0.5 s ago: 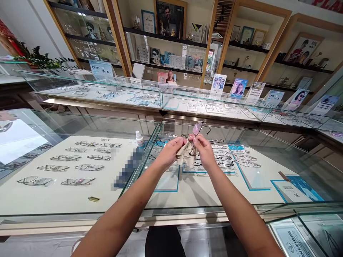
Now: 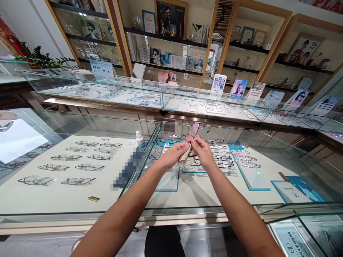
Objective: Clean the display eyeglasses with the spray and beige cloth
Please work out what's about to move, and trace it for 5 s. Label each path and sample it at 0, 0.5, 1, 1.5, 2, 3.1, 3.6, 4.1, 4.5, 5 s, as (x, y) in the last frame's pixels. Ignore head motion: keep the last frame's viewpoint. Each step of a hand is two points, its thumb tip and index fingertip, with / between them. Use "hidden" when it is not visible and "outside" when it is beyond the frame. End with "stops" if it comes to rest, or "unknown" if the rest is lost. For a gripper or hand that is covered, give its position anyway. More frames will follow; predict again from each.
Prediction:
thin dark-framed eyeglasses: (193, 138) (193, 139) (191, 140) (192, 139) (192, 138) (186, 143) (182, 146) (184, 143) stops
beige cleaning cloth: (185, 153) (187, 152) (188, 154) (185, 154) (185, 153) (184, 139) (180, 144) (182, 140) (181, 144) (182, 141)
left hand: (191, 145)/(192, 150) (192, 146)/(192, 146) (190, 144)/(188, 149) (190, 145)/(191, 149) (189, 142)/(190, 148) (187, 143)/(189, 136) (180, 137)/(184, 140) (185, 143)/(185, 138) (180, 137)/(183, 140) (186, 143)/(186, 139)
right hand: (192, 141)/(187, 144) (193, 140)/(189, 142) (191, 141)/(191, 143) (191, 141)/(191, 145) (190, 141)/(190, 144) (185, 146)/(185, 150) (179, 150)/(179, 152) (182, 146)/(181, 151) (180, 148)/(180, 152) (183, 146)/(183, 150)

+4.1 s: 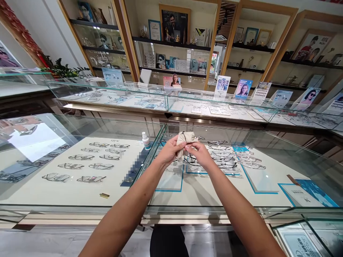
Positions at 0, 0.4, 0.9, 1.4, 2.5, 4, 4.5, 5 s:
left hand: (187, 143)/(188, 138) (183, 137)/(186, 140) (188, 143)/(189, 140) (188, 143)/(189, 140) (186, 146)/(189, 140) (183, 142)/(185, 138) (189, 136)/(190, 135) (187, 141)/(190, 136)

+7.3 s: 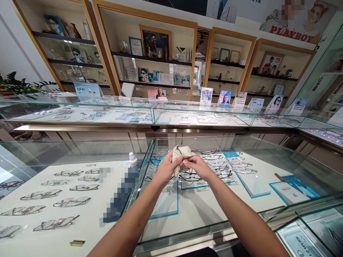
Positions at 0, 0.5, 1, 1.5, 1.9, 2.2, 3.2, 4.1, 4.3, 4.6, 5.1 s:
thin dark-framed eyeglasses: (182, 158) (181, 158) (184, 157) (187, 152) (186, 153) (189, 152) (183, 158) (197, 144) (196, 145) (189, 148) (185, 155)
beige cleaning cloth: (181, 154) (180, 153) (179, 157) (185, 170) (185, 169) (188, 167) (181, 155) (191, 193) (194, 204) stops
left hand: (183, 156)/(183, 154) (181, 153)/(182, 150) (174, 148)/(180, 148) (188, 160)/(190, 163) (186, 157)/(190, 159) (190, 162)/(193, 160) (182, 155)/(183, 156) unknown
right hand: (182, 161)/(180, 166) (181, 160)/(179, 164) (185, 156)/(182, 159) (188, 152)/(185, 154) (186, 155)/(183, 157) (190, 151)/(187, 154) (183, 160)/(182, 166) (199, 144)/(199, 149) (199, 145)/(199, 150) (196, 148)/(196, 154) (191, 155)/(192, 162)

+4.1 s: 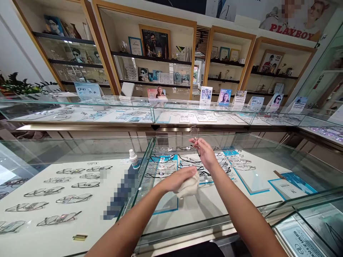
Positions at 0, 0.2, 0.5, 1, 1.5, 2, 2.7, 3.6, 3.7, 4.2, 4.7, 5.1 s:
thin dark-framed eyeglasses: (196, 141) (194, 141) (188, 145) (184, 151) (178, 146) stops
beige cleaning cloth: (189, 188) (192, 198) stops
right hand: (197, 141)/(197, 145) (197, 142)/(197, 147) (194, 144)/(194, 150) (189, 151)/(190, 159) (185, 152)/(194, 141) (185, 150)/(195, 143) (184, 150)/(195, 144) (185, 150)/(196, 143) (186, 150)/(196, 142) (197, 143)/(196, 142) (196, 143)/(195, 142) (186, 150)/(185, 150)

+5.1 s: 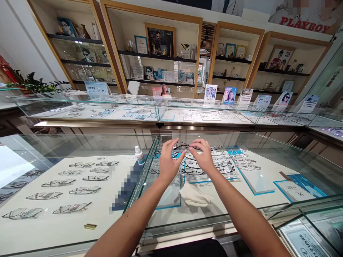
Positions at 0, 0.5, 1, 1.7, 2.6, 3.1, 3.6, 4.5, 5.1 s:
thin dark-framed eyeglasses: (183, 146) (183, 146) (187, 143) (186, 146) (195, 146) (194, 147) (192, 149) (194, 140) (185, 146)
left hand: (185, 151)/(179, 140) (185, 152)/(182, 140) (185, 150)/(184, 150) (184, 150)/(183, 151) (193, 146)/(193, 148) (193, 149)/(193, 149) (191, 157)/(192, 156) (191, 141)/(189, 143) (185, 149)/(185, 150)
right hand: (190, 148)/(188, 148) (190, 150)/(190, 151) (191, 147)/(191, 149) (200, 143)/(203, 152) (211, 139)/(215, 149) (207, 140)/(211, 150) (206, 142)/(211, 151) stops

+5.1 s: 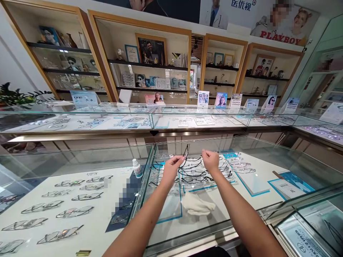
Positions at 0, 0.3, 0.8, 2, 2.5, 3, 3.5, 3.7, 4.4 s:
thin dark-framed eyeglasses: (184, 156) (185, 157) (183, 154) (185, 154) (187, 154) (175, 157) (185, 153) (187, 154) (198, 152)
left hand: (185, 158)/(185, 159) (183, 157)/(185, 158) (184, 157)/(184, 156) (183, 156)/(184, 157) (185, 158)/(186, 157) (175, 152)/(175, 152) (185, 157)/(184, 158) (186, 158)/(186, 160) (157, 152)/(151, 145)
right hand: (203, 150)/(209, 159) (203, 151)/(209, 160) (189, 156)/(190, 159) (202, 150)/(204, 140) (190, 160)/(186, 153) (194, 156)/(195, 160) (186, 161)/(186, 154) (184, 162)/(183, 159) (194, 155)/(190, 156)

